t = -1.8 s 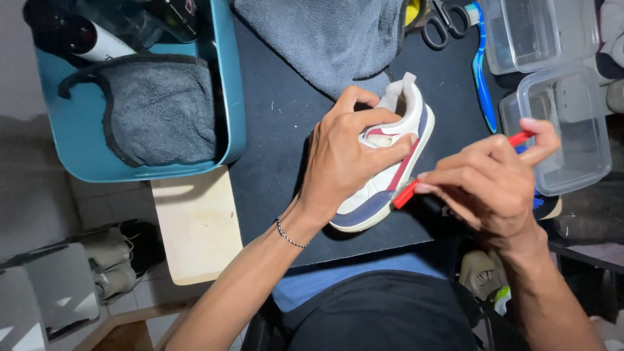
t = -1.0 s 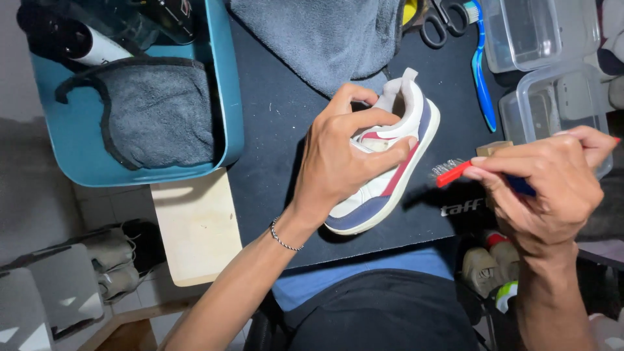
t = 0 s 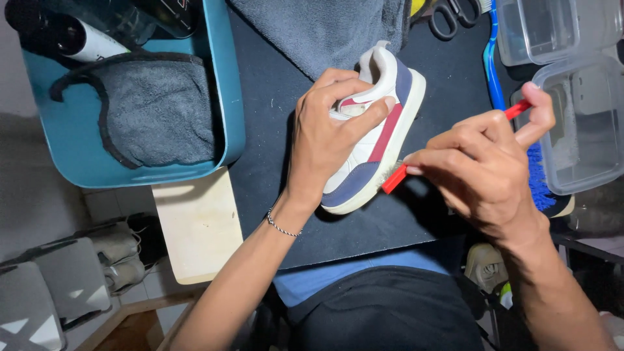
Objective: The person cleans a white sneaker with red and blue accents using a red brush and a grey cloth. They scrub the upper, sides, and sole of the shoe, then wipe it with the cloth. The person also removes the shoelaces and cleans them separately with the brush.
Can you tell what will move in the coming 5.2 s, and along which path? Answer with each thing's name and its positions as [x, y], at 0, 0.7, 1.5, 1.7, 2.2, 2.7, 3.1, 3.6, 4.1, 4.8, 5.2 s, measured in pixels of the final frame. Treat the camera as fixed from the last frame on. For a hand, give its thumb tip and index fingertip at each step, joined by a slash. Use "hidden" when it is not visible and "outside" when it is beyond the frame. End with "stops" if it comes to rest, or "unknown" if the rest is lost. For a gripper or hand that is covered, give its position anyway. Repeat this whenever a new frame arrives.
white sneaker with red and blue accents: [376, 137] [379, 140] [382, 140] [382, 139] [382, 143] [381, 142] [386, 144] [368, 130] [358, 126] [354, 127] [353, 128]
red brush: [453, 144] [438, 179] [470, 159] [479, 141] [472, 148] [527, 108] [552, 123] [494, 164] [469, 144] [452, 141] [452, 141]
left hand: [389, 103]/[375, 90] [392, 106]/[377, 96] [400, 110]/[384, 96] [397, 109]/[382, 95] [400, 115]/[386, 96] [396, 113]/[383, 98] [398, 117]/[390, 106] [381, 101]/[367, 90] [368, 93]/[354, 83] [368, 96]/[350, 85] [369, 100]/[349, 87]
right hand: [407, 167]/[409, 159] [390, 195]/[377, 197] [419, 172]/[408, 172] [429, 163]/[421, 157] [419, 172]/[411, 171] [451, 124]/[451, 123] [512, 120]/[522, 121] [466, 166]/[471, 155] [459, 150]/[453, 139] [415, 154]/[417, 151] [413, 151]/[418, 155]

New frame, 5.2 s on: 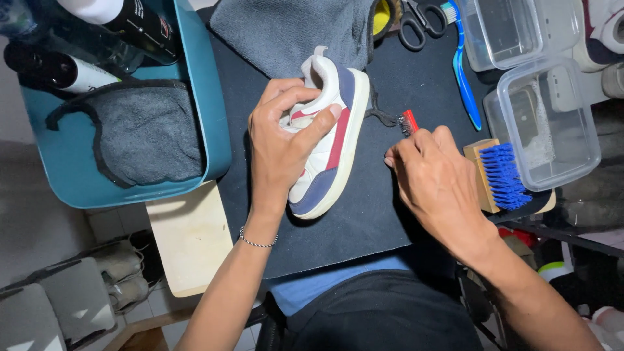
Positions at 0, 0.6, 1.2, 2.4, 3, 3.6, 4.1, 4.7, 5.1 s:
white sneaker with red and blue accents: [329, 138] [328, 144] [330, 142] [327, 143] [322, 174] [319, 153] [308, 135] [318, 135] [323, 148]
red brush: [413, 130] [413, 130] [413, 130] [413, 130] [413, 130] [413, 130] [413, 130] [419, 156] [394, 110]
left hand: [339, 112]/[323, 101] [335, 114]/[323, 100] [336, 114]/[324, 99] [333, 109]/[321, 97] [321, 105]/[303, 101] [322, 110]/[317, 108] [298, 100]/[282, 127] [317, 99]/[301, 110] [338, 107]/[323, 57]
right hand: [393, 157]/[397, 160] [394, 206]/[401, 206] [400, 206]/[391, 202] [417, 204]/[421, 210] [257, 118]/[270, 126] [166, 39]/[179, 28] [434, 93]/[445, 99] [420, 158]/[415, 144] [396, 113]/[385, 105]

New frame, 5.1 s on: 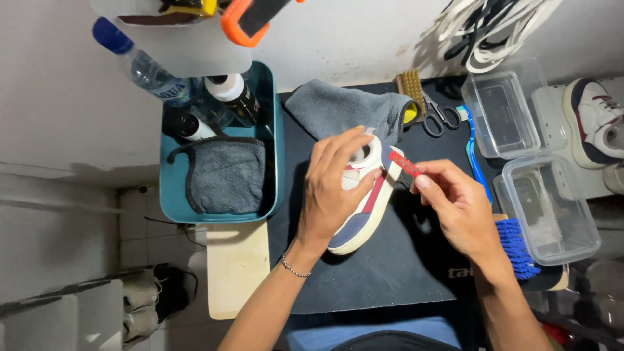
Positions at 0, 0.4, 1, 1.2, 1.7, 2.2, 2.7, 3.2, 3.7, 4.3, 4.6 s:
red brush: [419, 176] [390, 149] [398, 147] [403, 144] [403, 143] [400, 139] [397, 140] [395, 143] [395, 142] [393, 142] [398, 145]
left hand: [377, 169]/[372, 135] [366, 157]/[361, 126] [366, 150]/[370, 144] [369, 154]/[368, 148] [368, 153]/[367, 150] [362, 148]/[363, 147] [361, 147]/[358, 131] [359, 146]/[359, 139] [363, 151]/[363, 137] [368, 151]/[366, 135] [373, 157]/[358, 132]
right hand: [421, 179]/[412, 172] [383, 146]/[378, 148] [386, 151]/[380, 146] [388, 149]/[380, 145] [382, 147]/[378, 147] [371, 157]/[377, 126] [379, 145]/[382, 138] [378, 146]/[381, 139] [379, 146]/[383, 140] [380, 144]/[382, 139] [382, 142]/[387, 137]

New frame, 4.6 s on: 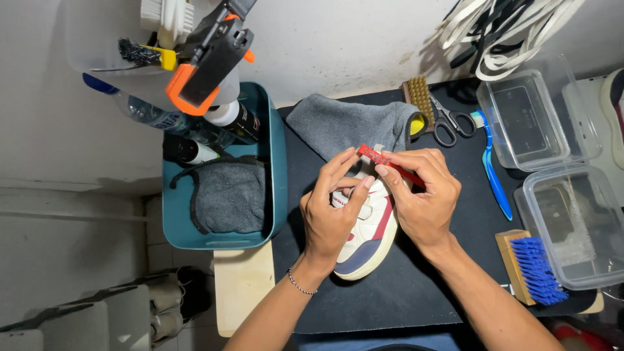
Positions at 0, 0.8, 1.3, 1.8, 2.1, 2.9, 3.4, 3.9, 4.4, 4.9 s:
left hand: [370, 179]/[353, 154] [345, 169]/[351, 151] [356, 168]/[362, 158] [356, 169]/[359, 159] [355, 170]/[358, 161] [363, 170]/[359, 160] [359, 170]/[358, 164] [359, 172]/[362, 169] [365, 177]/[368, 174] [367, 178]/[371, 177]
right hand: [379, 163]/[385, 158] [380, 165]/[385, 161] [377, 169]/[378, 162] [374, 171]/[374, 164] [373, 172]/[373, 166] [377, 169]/[380, 164] [373, 174]/[376, 169] [372, 175]/[375, 170] [376, 175]/[375, 172] [377, 176]/[375, 177]

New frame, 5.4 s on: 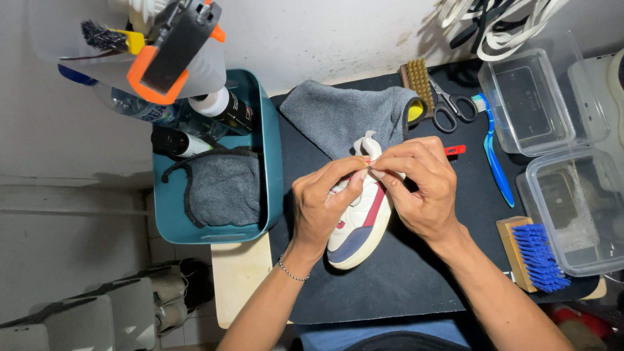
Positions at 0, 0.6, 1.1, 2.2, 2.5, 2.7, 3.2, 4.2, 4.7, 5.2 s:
red brush: [404, 159] [399, 163] [399, 161] [404, 173] [406, 173] [402, 172] [405, 166] [402, 172] [392, 168] [391, 169]
left hand: [362, 170]/[367, 170] [367, 176]/[358, 146] [363, 165]/[362, 145] [367, 168]/[371, 166] [366, 164]/[373, 165] [362, 164]/[367, 162] [369, 171]/[379, 159] stops
right hand: [375, 166]/[372, 166] [379, 161]/[389, 148] [377, 161]/[386, 154] [377, 164]/[383, 167] [387, 158]/[385, 167] [374, 176]/[379, 159] [376, 167]/[387, 162] [373, 173]/[376, 165] [376, 171]/[376, 174] [375, 175]/[376, 179]

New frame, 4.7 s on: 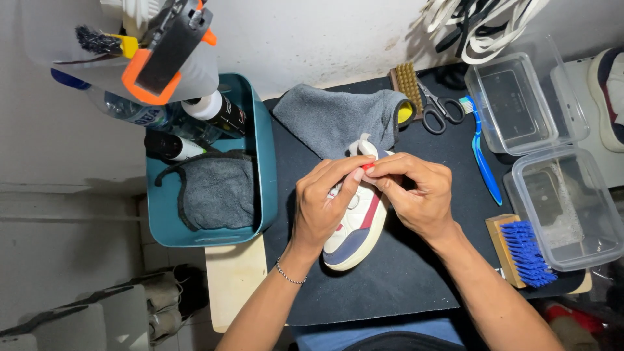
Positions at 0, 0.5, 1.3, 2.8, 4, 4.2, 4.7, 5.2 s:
red brush: [382, 168] [381, 169] [387, 175] [393, 173] [501, 232] [613, 219] [574, 209] [570, 209]
left hand: [360, 169]/[373, 160] [357, 169]/[370, 163] [358, 166]/[367, 163] [358, 169]/[367, 165] [352, 170]/[345, 140] [353, 172]/[347, 142] [357, 175]/[342, 155] [356, 178]/[342, 168]
right hand: [367, 171]/[367, 174] [366, 175]/[367, 179] [359, 176]/[368, 166] [365, 172]/[367, 174] [495, 239]/[487, 186] [621, 241]/[610, 198] [578, 225]/[567, 199] [572, 215]/[560, 193]

